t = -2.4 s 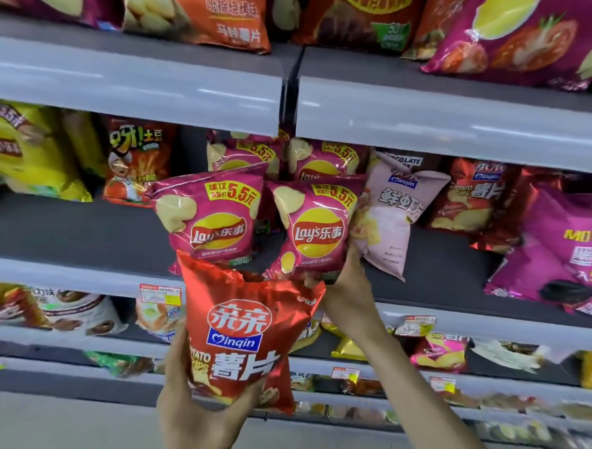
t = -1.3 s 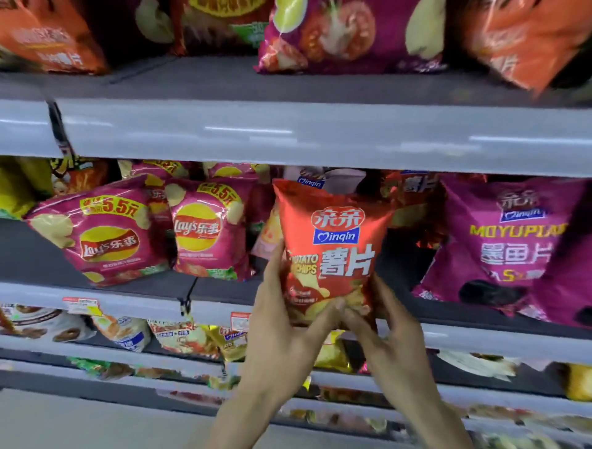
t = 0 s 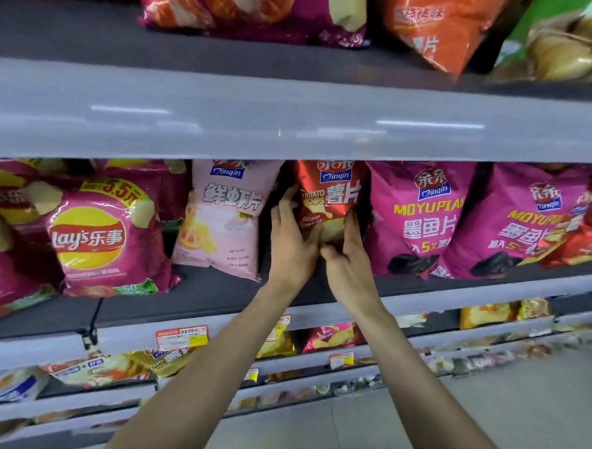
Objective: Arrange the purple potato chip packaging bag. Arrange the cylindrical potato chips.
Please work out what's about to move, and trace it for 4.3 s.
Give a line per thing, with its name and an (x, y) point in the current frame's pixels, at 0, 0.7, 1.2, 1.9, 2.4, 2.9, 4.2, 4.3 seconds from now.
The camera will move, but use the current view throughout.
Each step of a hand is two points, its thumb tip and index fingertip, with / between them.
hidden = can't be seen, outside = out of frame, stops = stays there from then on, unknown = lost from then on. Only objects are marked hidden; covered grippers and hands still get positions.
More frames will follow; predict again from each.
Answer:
red Qinqin potato chip bag: (328, 196) (340, 207) stops
magenta Moyupian snack bag: (523, 222) (523, 222) (523, 222) outside outside outside outside outside
red Qinqin potato chip bag: (566, 227) (566, 227) (566, 227) (565, 219) (561, 220) (524, 220) (478, 226) (478, 226)
left hand: (317, 227)/(295, 190) (314, 262)/(306, 229) (443, 296)/(434, 266) (534, 252)/(473, 214) (558, 263)/(514, 222) (544, 327)/(483, 291) outside/(568, 212) outside/(558, 204)
right hand: (324, 245)/(346, 207) (357, 280)/(352, 249) (507, 298)/(492, 273) (544, 248)/(583, 221) (544, 243)/(570, 214) (546, 254)/(544, 219) outside (582, 242)/outside

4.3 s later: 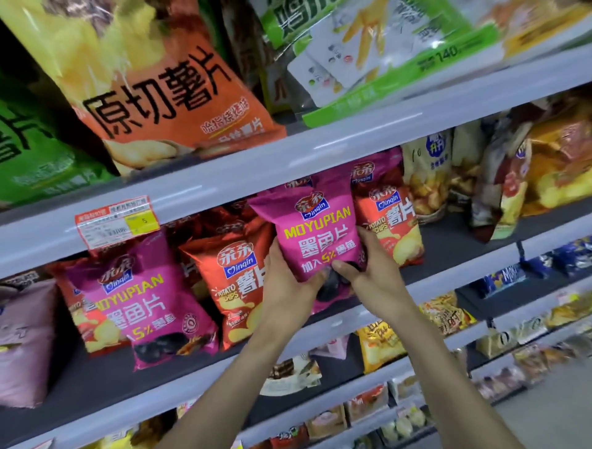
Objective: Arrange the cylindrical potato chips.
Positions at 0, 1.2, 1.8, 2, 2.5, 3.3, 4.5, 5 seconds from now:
magenta Moyupian snack bag: (316, 236) (317, 240) (329, 236) stops
red Qinqin potato chip bag: (390, 220) (390, 220) (390, 220) (392, 214) (404, 220) (411, 237) (238, 313) (154, 307)
magenta Moyupian snack bag: (139, 301) (139, 301) (139, 301) (139, 301) (139, 301) (139, 301) (119, 317) outside
left hand: (333, 268)/(294, 235) (340, 300)/(298, 254) (338, 302)/(300, 265) (339, 302)/(303, 267) (341, 299)/(301, 259) (339, 299)/(306, 262) (154, 314)/(93, 322) outside
right hand: (335, 263)/(349, 229) (337, 287)/(356, 244) (373, 245)/(414, 207) (373, 239)/(421, 199) (396, 241)/(430, 199) (417, 257)/(424, 211) (214, 357)/(278, 278) (127, 343)/(191, 279)

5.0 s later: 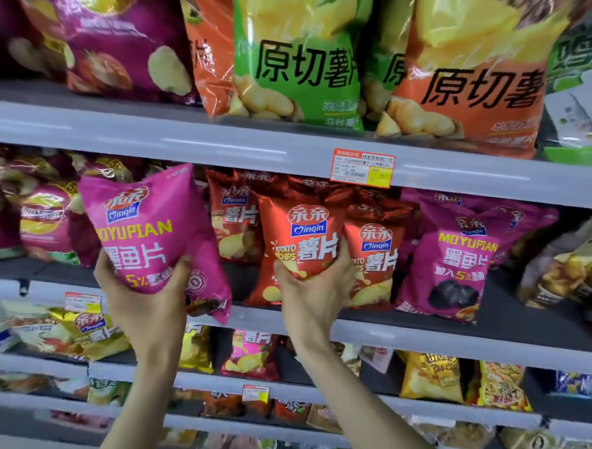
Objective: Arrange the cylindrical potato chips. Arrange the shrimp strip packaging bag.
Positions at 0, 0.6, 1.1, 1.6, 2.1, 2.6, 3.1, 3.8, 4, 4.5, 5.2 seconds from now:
red Qinqin potato chip bag: (301, 245) (288, 244) (287, 247) (286, 249) (286, 249) (286, 249) (286, 249) hidden hidden hidden hidden
magenta Moyupian snack bag: (153, 245) (165, 264) (264, 269) (431, 284) (577, 287) (533, 275) (525, 275) (520, 278) stops
left hand: (185, 255)/(117, 244) (194, 278)/(121, 254) (288, 295)/(231, 249) (439, 337)/(392, 256) outside/(539, 262) (548, 303)/(513, 259) (539, 318)/(504, 277) outside outside outside outside
right hand: (275, 262)/(340, 238) (256, 257)/(327, 244) (261, 351)/(294, 276) (431, 352)/(444, 299) outside/(586, 298) (547, 308)/(553, 271) (552, 314)/(552, 279) outside outside outside outside

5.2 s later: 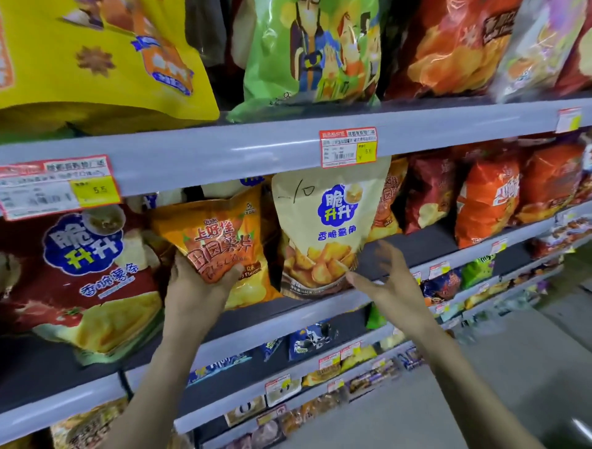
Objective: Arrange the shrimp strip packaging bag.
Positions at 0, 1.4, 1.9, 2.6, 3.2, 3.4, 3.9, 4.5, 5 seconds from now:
yellow-orange Oishi chip bag: (220, 250) (196, 384) (259, 356) (347, 234) (336, 241) stops
cream potato wedge bag: (326, 227) (235, 239) (216, 251) stops
left hand: (240, 268)/(196, 252) (243, 385)/(166, 395) (295, 375)/(230, 353) (368, 257)/(335, 233) (342, 280)/(318, 259) (339, 294)/(316, 274) (405, 313)/(386, 286) (412, 232)/(375, 204) (396, 209)/(367, 205)
right hand: (348, 274)/(377, 240) (265, 282)/(268, 259) (318, 309)/(305, 281) (361, 263)/(366, 228) (360, 264)/(350, 244) (365, 268)/(355, 244) (448, 298)/(438, 273) (450, 235)/(460, 206) (430, 223)/(444, 199)

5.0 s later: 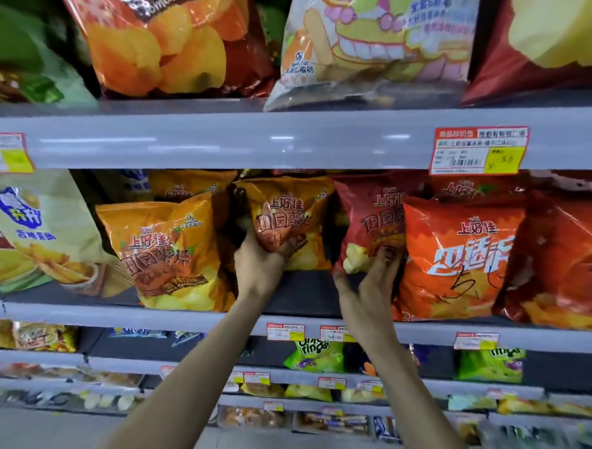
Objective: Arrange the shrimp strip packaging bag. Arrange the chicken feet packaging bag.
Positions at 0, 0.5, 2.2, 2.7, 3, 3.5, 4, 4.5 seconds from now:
yellow-orange Oishi chip bag: (287, 222) (278, 249) (344, 225) (369, 216) (369, 217) (373, 215) stops
dark red Oishi chip bag: (375, 224) (378, 227) (280, 218) stops
left hand: (294, 239)/(267, 225) (288, 270)/(267, 270) (355, 252)/(301, 212) (376, 234)/(337, 206) (379, 238)/(340, 213) (319, 313)/(315, 309) (345, 427)/(339, 389) (418, 353)/(382, 294)
right hand: (336, 270)/(385, 245) (359, 262)/(390, 246) unknown

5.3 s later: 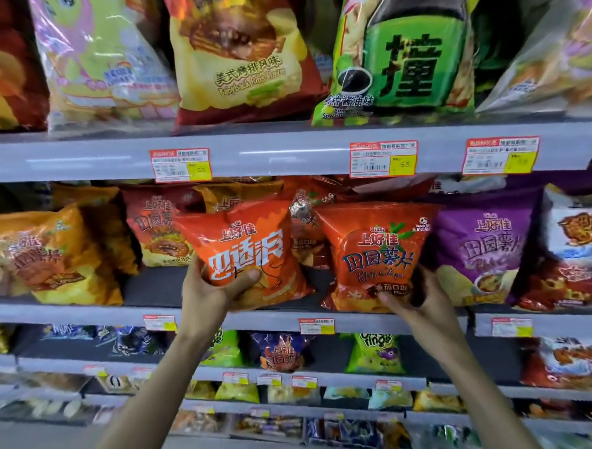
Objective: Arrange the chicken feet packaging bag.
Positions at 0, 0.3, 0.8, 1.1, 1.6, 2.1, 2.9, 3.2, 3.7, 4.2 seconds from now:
bright orange Oishi bag marked 5: (245, 255) (192, 277) (230, 289) (328, 273) (390, 250) (376, 259) (368, 262) stops
red Oishi tomato chip bag: (375, 257) (315, 255) (301, 245) (273, 250) stops
purple Oishi potato chip bag: (483, 248) (483, 248) (483, 248) (483, 248) (483, 248) (483, 248) (483, 248) (483, 248) (483, 248) (500, 253)
white and red cartoon snack bag: (562, 250) (562, 250) (562, 250) (562, 250) (562, 250) (562, 250) (562, 250) (562, 250) (562, 250) (584, 248)
left hand: (257, 279)/(229, 253) (208, 299)/(177, 280) (237, 317)/(212, 285) (335, 305)/(303, 268) (387, 277)/(356, 241) (369, 281)/(350, 261) (373, 375)/(371, 337) (456, 358)/(445, 318) (520, 283)/(439, 251) (533, 275)/(476, 251)
right hand: (380, 294)/(403, 261) (325, 292)/(348, 257) (304, 284)/(329, 253) (351, 321)/(368, 280) (402, 291)/(420, 263) (385, 304)/(403, 276) (462, 378)/(482, 352) (539, 393)/(550, 369) outside outside

